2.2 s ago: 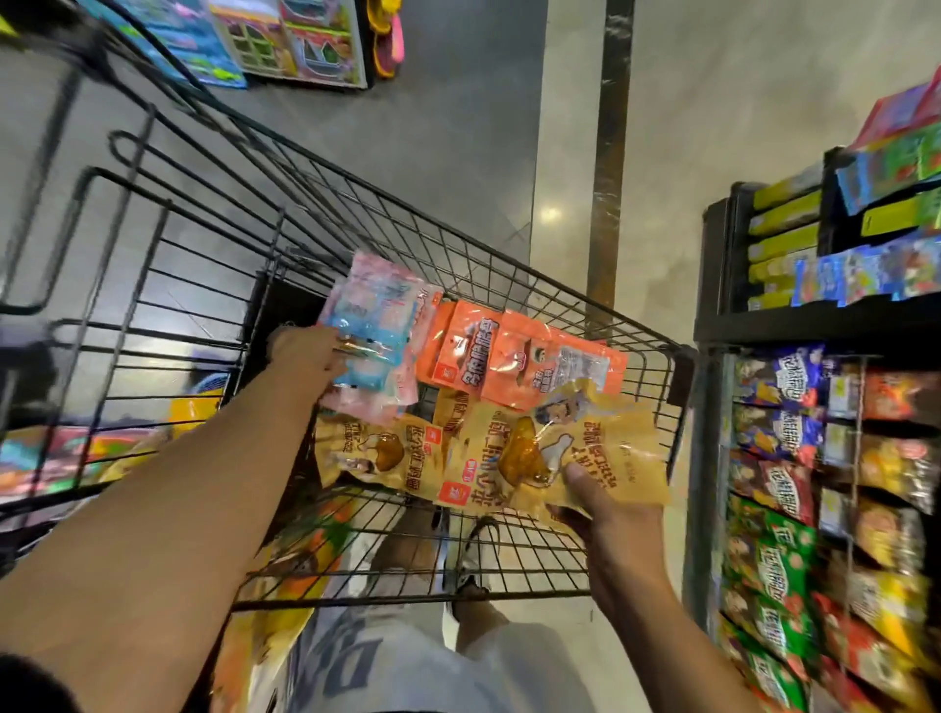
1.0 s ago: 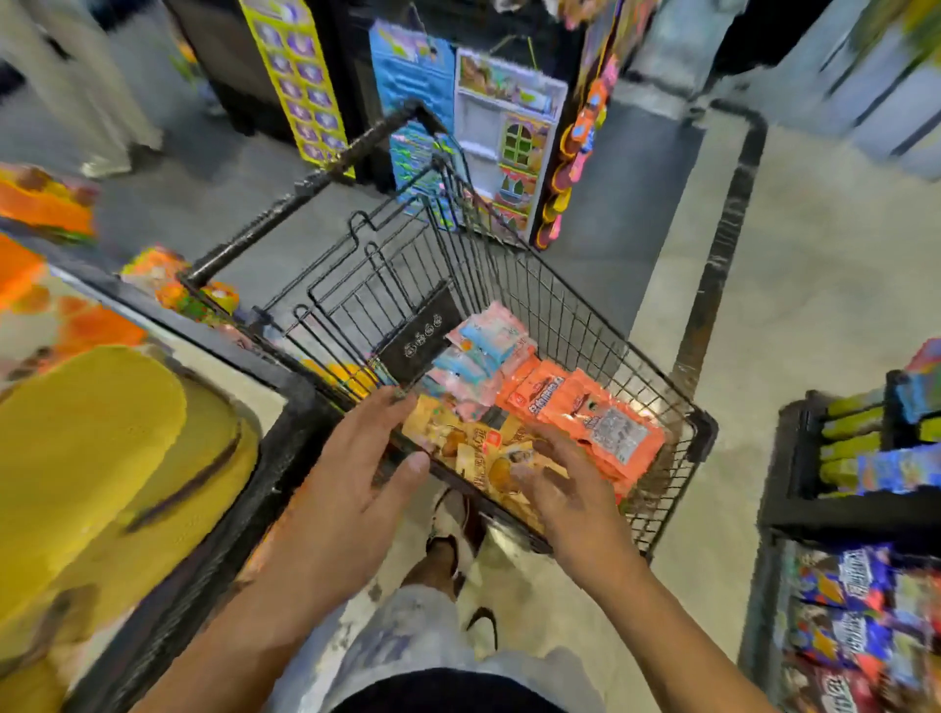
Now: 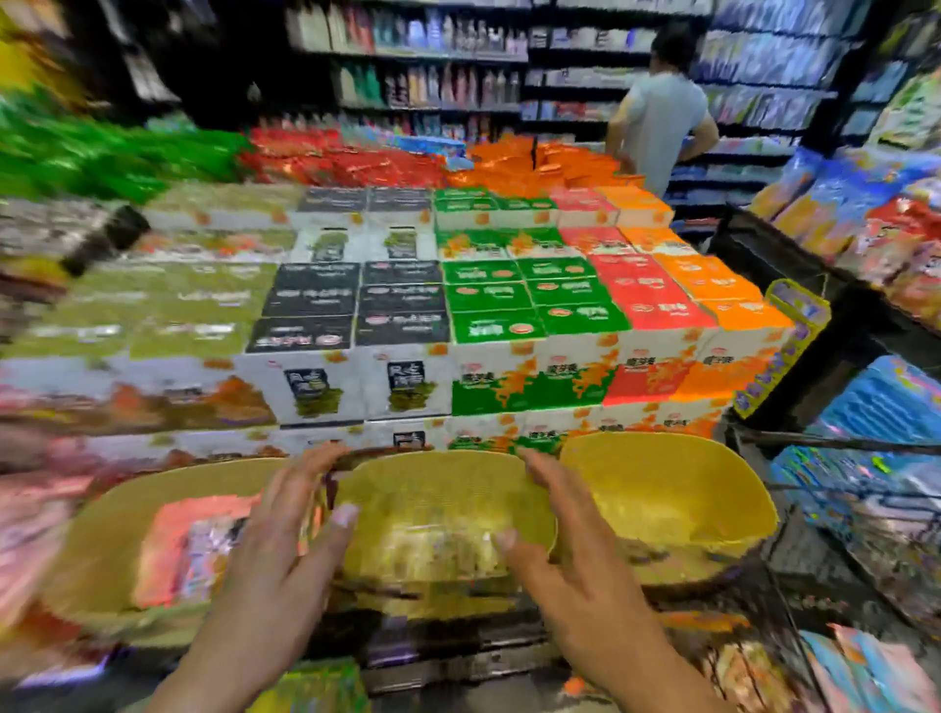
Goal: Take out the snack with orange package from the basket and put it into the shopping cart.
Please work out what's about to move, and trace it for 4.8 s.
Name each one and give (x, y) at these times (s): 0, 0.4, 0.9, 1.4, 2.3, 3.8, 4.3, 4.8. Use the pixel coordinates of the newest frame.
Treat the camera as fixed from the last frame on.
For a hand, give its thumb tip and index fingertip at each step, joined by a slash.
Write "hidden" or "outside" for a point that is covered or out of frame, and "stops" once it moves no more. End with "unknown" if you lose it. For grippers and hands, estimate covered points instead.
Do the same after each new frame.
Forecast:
orange snack packets: (198, 547) (198, 547) (215, 560) (184, 497) (273, 436) outside outside outside
orange snack packets: hidden hidden hidden (120, 564) (218, 562) outside outside outside
left hand: (345, 511)/(347, 447) (81, 506)/(99, 476) (20, 546)/(43, 519) (61, 485)/(83, 474) (225, 524)/(223, 525) outside outside outside
right hand: (505, 537)/(521, 449) (213, 539)/(219, 478) (243, 541)/(239, 502) (222, 512)/(214, 509) (293, 481)/(289, 463) outside outside outside

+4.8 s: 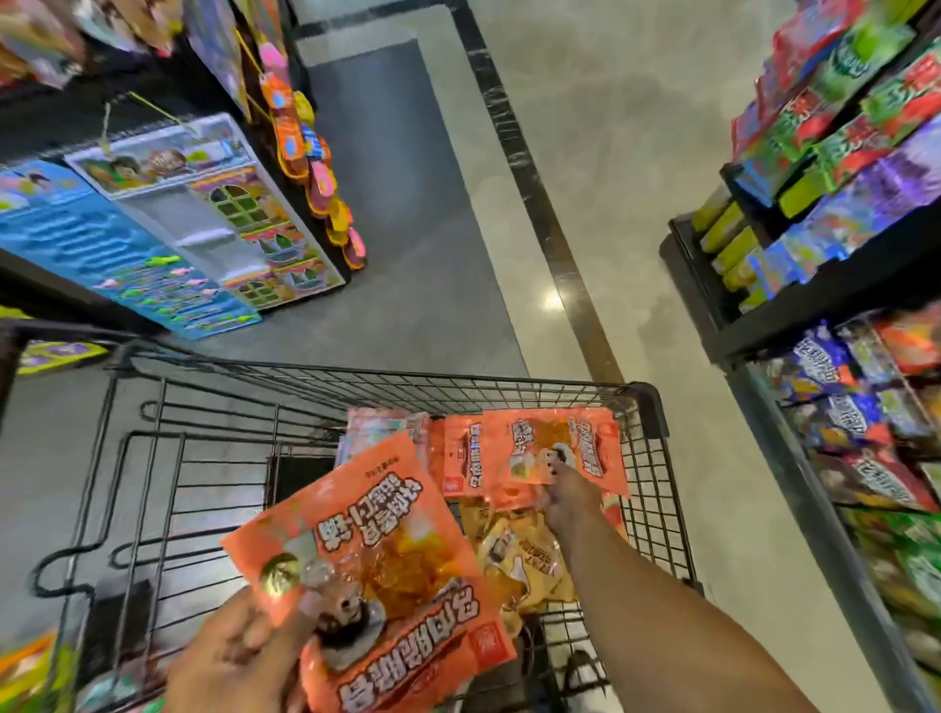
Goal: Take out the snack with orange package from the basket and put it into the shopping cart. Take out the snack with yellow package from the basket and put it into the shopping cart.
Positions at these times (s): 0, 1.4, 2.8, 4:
orange snack packets: (375, 581) (497, 463) hidden hidden
left hand: (330, 592)/(329, 577) (494, 497)/(498, 482) unknown
right hand: (546, 466)/(550, 470) (557, 547)/(547, 541) unknown

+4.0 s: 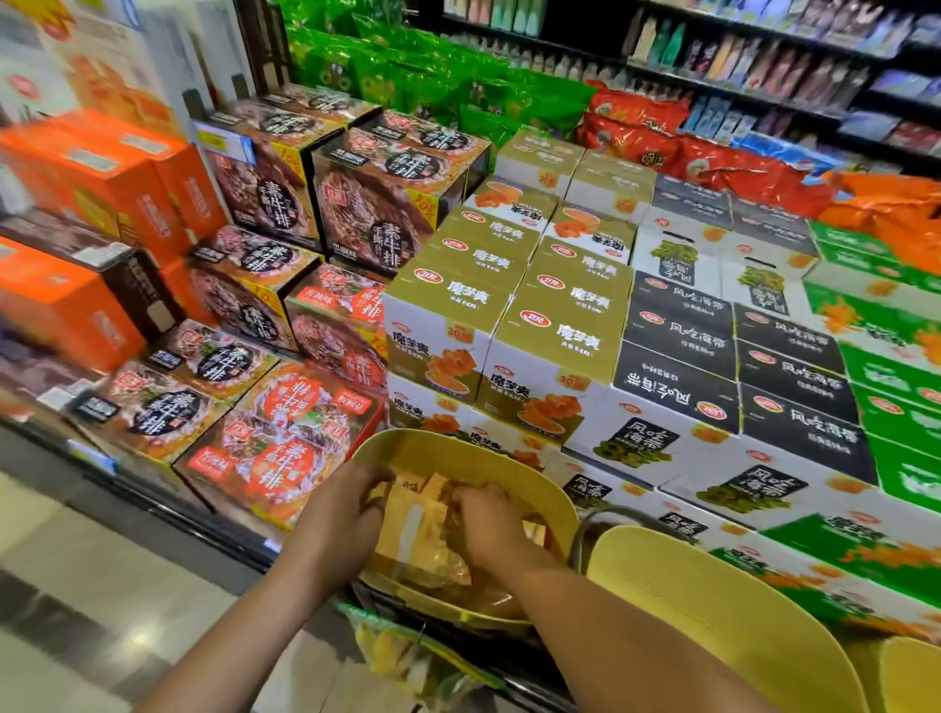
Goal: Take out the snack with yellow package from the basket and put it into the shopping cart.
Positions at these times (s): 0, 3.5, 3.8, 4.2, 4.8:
yellow drumstick snack packets: (423, 532) hidden hidden outside outside
left hand: (376, 498)/(398, 474) outside outside outside outside

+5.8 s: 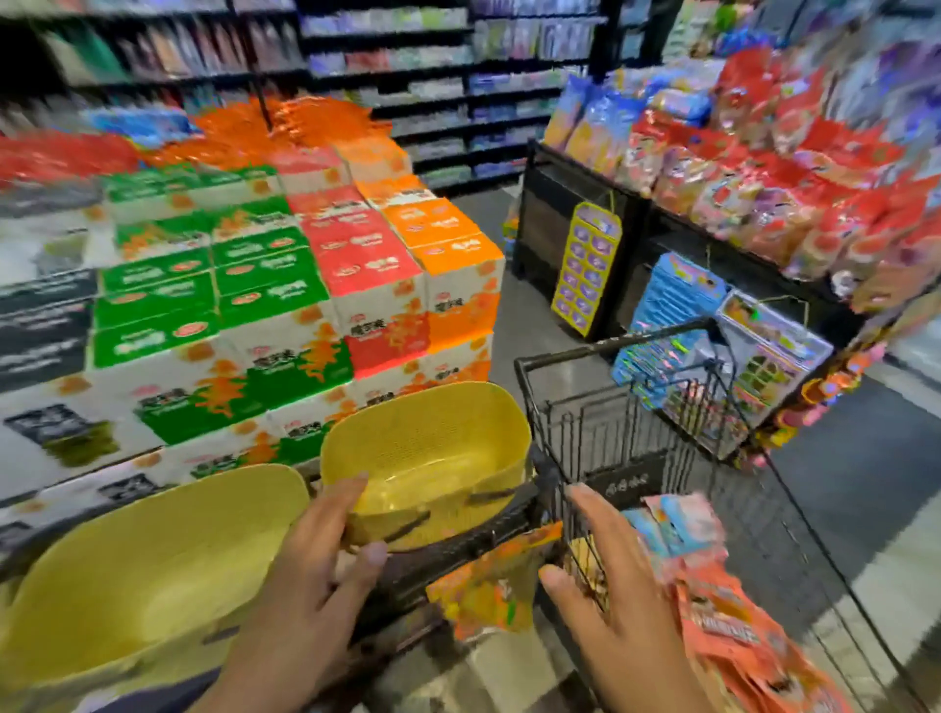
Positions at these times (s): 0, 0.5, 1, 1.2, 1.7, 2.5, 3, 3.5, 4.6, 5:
yellow drumstick snack packets: hidden outside outside outside outside outside (2, 428) (710, 613) (698, 646) (673, 660)
left hand: (377, 545)/(367, 470) outside outside outside outside outside outside (494, 566)/(498, 520) (659, 594)/(626, 579) (655, 593)/(624, 581)
right hand: (545, 572)/(565, 490) (23, 583)/(35, 491) outside outside outside outside outside (681, 641)/(711, 599) (717, 658)/(729, 658) (690, 680)/(695, 665)

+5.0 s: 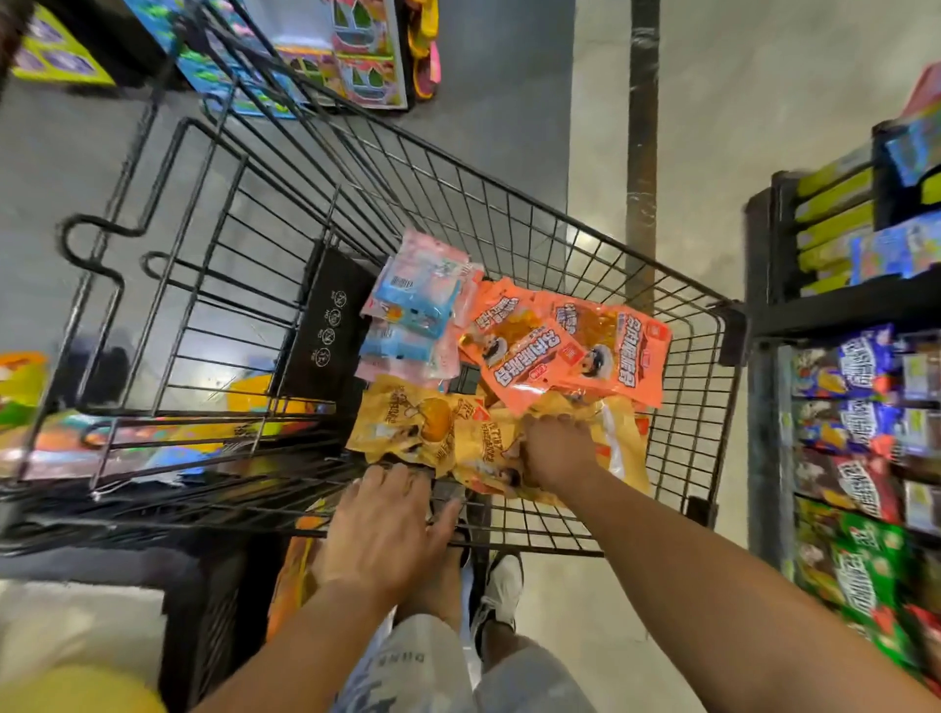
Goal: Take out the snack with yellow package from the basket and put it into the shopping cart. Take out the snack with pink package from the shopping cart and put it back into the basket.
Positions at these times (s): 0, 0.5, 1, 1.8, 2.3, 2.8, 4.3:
pink and blue snack packets: (423, 285) (423, 285) (424, 285) (410, 272) (461, 290) (550, 342) (602, 358)
pink and blue snack packets: (404, 350) (404, 350) (404, 350) (404, 350) (404, 350) (424, 318) (428, 320)
left hand: (452, 496)/(417, 504) (455, 503)/(418, 505) (456, 525)/(417, 518) (451, 521)/(416, 513) (441, 439)/(428, 423) (410, 329)/(410, 333) (416, 306)/(446, 297)
right hand: (538, 457)/(531, 429) (508, 432)/(514, 397) (433, 288)/(443, 296) (406, 272)/(438, 278) (472, 302)/(480, 290) (565, 359)/(569, 337) (611, 380)/(622, 347)

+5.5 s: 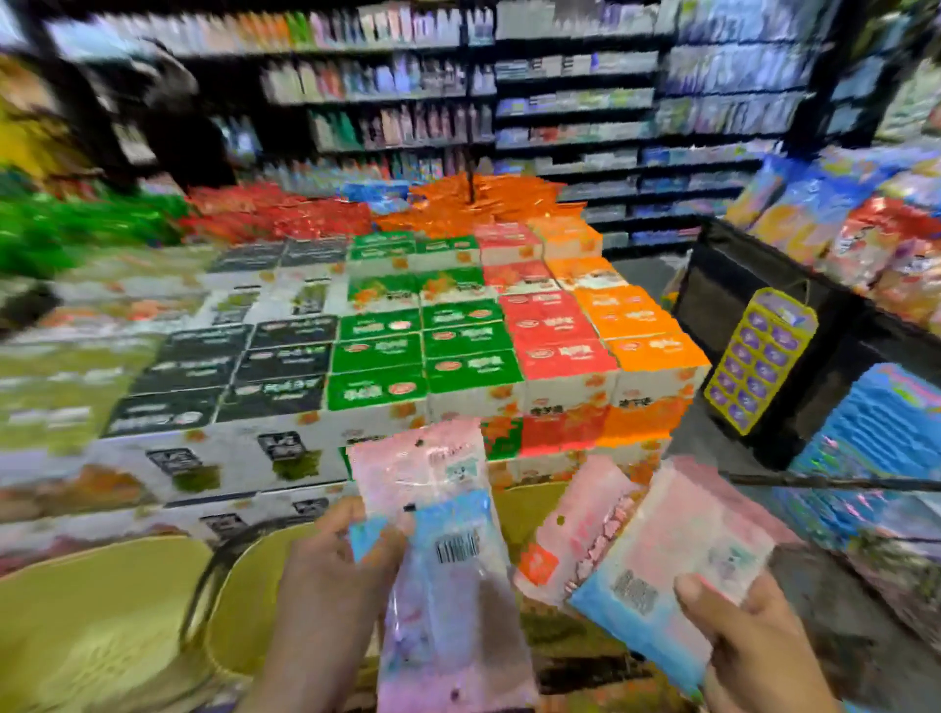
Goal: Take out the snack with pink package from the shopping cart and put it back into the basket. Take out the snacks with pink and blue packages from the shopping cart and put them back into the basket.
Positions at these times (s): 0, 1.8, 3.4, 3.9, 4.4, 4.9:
pink and blue snack packets: (659, 562) (85, 566) (59, 644) hidden hidden hidden
pink and blue snack packets: (438, 559) (90, 649) outside hidden hidden hidden
left hand: (403, 527)/(402, 513) (84, 631)/(88, 642) (26, 634)/(96, 598) outside/(659, 653) outside outside
right hand: (675, 594)/(675, 524) (111, 577)/(142, 530) (257, 630)/(272, 578) outside outside outside

